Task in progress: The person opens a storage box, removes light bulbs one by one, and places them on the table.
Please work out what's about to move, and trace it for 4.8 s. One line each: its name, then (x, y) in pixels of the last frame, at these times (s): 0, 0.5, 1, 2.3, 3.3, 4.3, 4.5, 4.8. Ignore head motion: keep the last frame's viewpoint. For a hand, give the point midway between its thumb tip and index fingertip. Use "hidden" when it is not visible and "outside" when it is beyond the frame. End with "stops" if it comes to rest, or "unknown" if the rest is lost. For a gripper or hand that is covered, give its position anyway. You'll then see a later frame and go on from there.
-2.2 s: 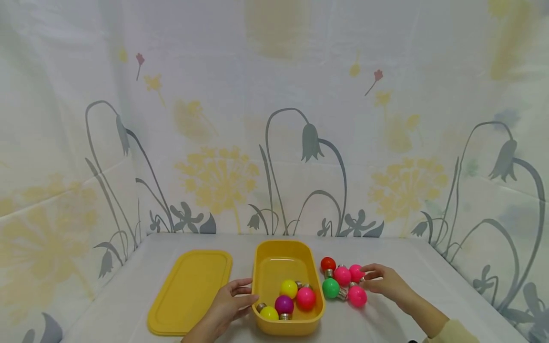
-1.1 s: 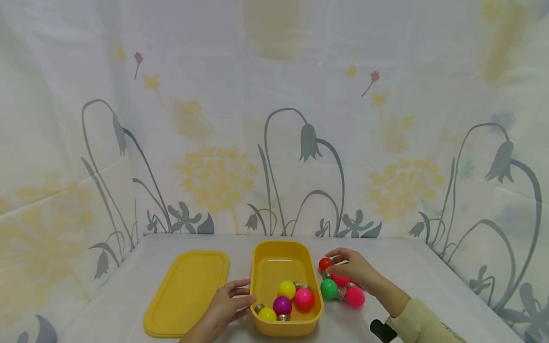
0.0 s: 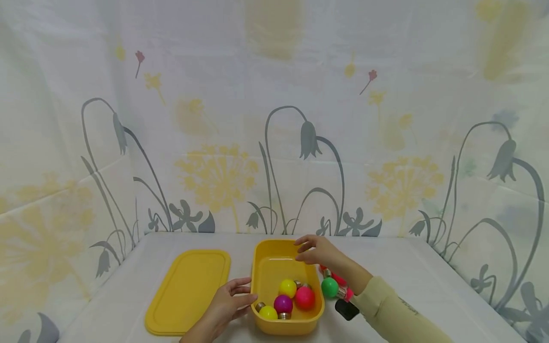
yellow light bulb: (289, 288) (289, 288) (284, 286) (263, 275) (269, 276) (296, 282) (304, 284) (311, 286)
right hand: (297, 251) (283, 255) (274, 261) (265, 276) (272, 275) (298, 282) (305, 283) (313, 285)

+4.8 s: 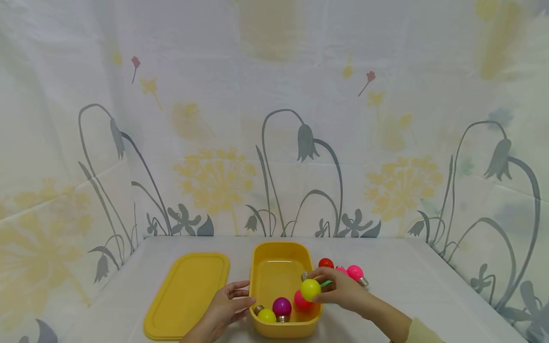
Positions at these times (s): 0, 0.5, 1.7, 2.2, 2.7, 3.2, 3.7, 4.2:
yellow light bulb: (310, 289) (325, 288) (363, 290) (373, 288) (370, 292) (370, 297) stops
right hand: (311, 287) (325, 287) (364, 287) (374, 287) (373, 290) (372, 293) (373, 292) (380, 288)

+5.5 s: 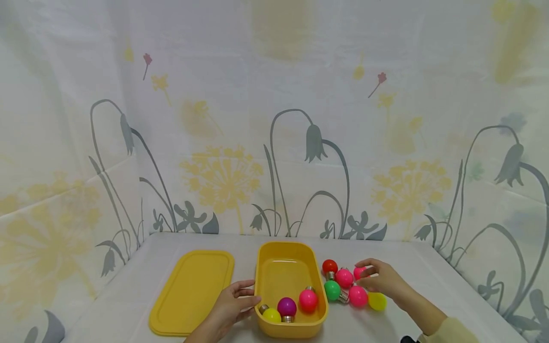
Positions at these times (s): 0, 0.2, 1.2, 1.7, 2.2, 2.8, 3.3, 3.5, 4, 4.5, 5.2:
yellow light bulb: (270, 314) (270, 314) (270, 314) (270, 314) (270, 314) (270, 314) (271, 315) (273, 315) (279, 316) (281, 306) (290, 285)
right hand: (357, 274) (352, 272) (319, 259) (298, 247) (278, 252) (268, 286) (273, 308) (275, 311) (280, 312) (282, 301) (293, 283)

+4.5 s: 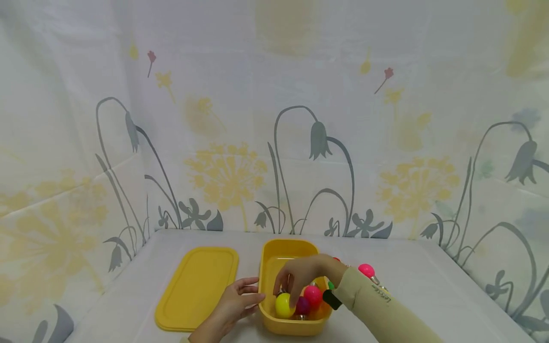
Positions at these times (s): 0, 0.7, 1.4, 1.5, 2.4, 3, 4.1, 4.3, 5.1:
yellow light bulb: (285, 304) (294, 283) (313, 276) (317, 276) (337, 283) (342, 298) (340, 308) (336, 303) (336, 303)
right hand: (286, 299) (296, 281) (315, 272) (319, 271) (340, 280) (345, 294) (343, 305) (346, 303) (339, 284)

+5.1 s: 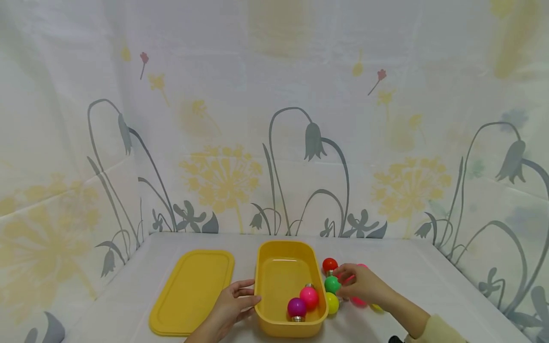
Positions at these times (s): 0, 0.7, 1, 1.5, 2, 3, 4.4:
purple light bulb: (296, 309) (296, 309) (296, 309) (296, 309) (296, 309) (285, 298) (328, 289)
right hand: (335, 284) (314, 277) (302, 283) (294, 296) (296, 297) (291, 295) (332, 290)

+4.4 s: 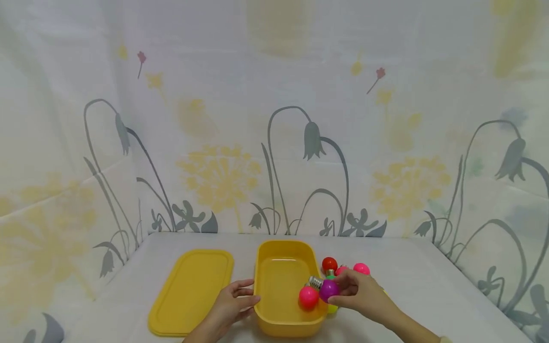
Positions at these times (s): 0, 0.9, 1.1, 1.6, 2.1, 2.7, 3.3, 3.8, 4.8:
purple light bulb: (327, 290) (357, 306) (360, 309) stops
pink light bulb: (308, 297) (308, 297) (308, 297) (308, 297) (308, 297) (308, 297) (308, 297) (308, 297) (283, 258)
right hand: (331, 290) (362, 307) (364, 311) (362, 309) (360, 281) (337, 255) (314, 245) (300, 252) (283, 254)

